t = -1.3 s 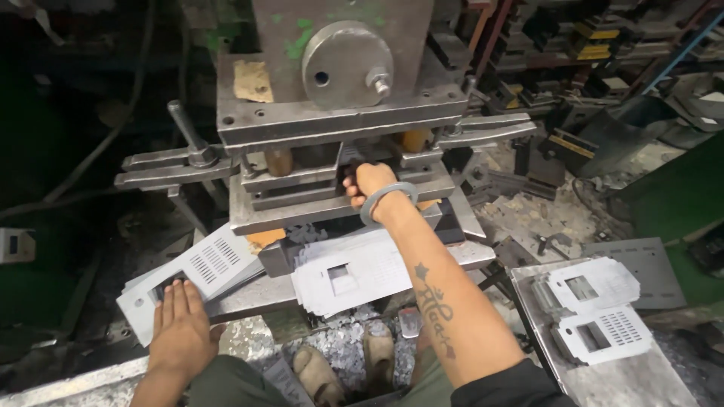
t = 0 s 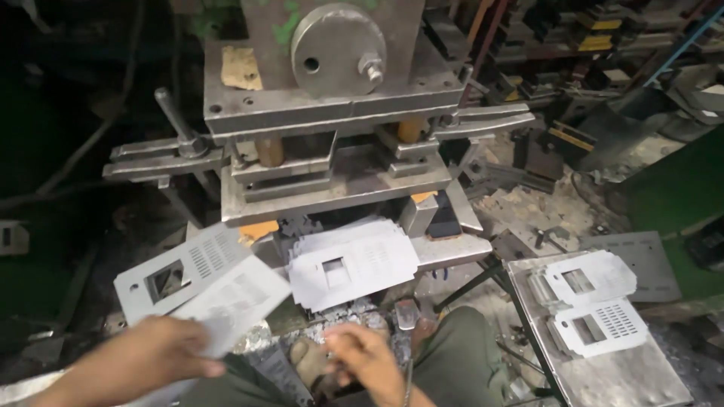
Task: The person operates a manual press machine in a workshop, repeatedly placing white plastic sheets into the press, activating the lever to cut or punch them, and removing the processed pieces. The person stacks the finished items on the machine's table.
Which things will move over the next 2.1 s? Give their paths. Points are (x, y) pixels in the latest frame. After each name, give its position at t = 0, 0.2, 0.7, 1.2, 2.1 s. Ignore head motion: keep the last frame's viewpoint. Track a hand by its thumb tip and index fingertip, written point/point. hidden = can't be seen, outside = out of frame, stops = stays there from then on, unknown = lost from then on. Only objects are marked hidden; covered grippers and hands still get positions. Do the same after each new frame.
white sheet with window and vent slots: (226, 311) (286, 317) (371, 160) (361, 150) (361, 152)
left hand: (222, 367)/(203, 359) (286, 373)/(265, 358) (230, 276)/(212, 252) (235, 312)/(201, 273) (234, 313)/(203, 276)
right hand: (337, 334)/(329, 337) (302, 330)/(296, 334) (376, 176)/(370, 182) (367, 159)/(356, 160) (363, 168)/(352, 166)

